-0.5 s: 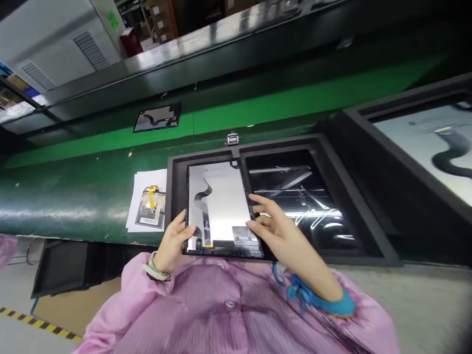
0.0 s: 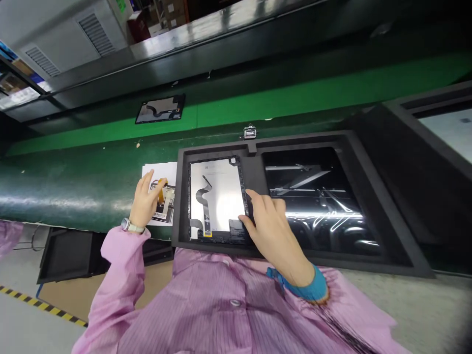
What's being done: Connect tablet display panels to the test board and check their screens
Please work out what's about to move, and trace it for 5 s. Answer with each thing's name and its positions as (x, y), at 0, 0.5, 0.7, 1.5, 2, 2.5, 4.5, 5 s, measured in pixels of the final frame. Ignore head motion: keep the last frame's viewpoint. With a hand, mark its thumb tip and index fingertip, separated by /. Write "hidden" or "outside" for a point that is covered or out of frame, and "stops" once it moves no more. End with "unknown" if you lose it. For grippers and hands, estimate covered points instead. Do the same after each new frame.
left hand: (156, 195)/(166, 186) (162, 159)/(165, 159) (156, 161)/(167, 167) (185, 190)/(181, 199) (190, 196)/(182, 204) (190, 195)/(183, 204) unknown
right hand: (247, 213)/(246, 194) (208, 184)/(209, 184) (201, 191)/(197, 192) (185, 194)/(194, 205) (190, 196)/(192, 204) (190, 195)/(193, 204) (187, 295)/(171, 289) (187, 298)/(175, 296)

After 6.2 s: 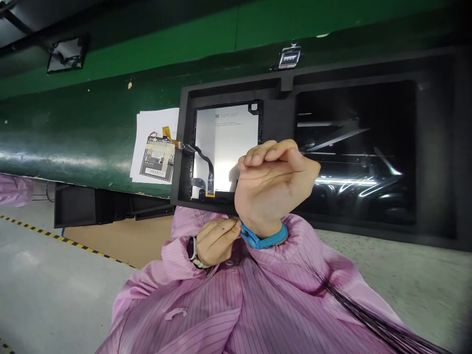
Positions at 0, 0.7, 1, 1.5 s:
right hand: (292, 148)/(273, 164) (246, 182)/(240, 171) (239, 189)/(253, 167) (238, 194)/(251, 168)

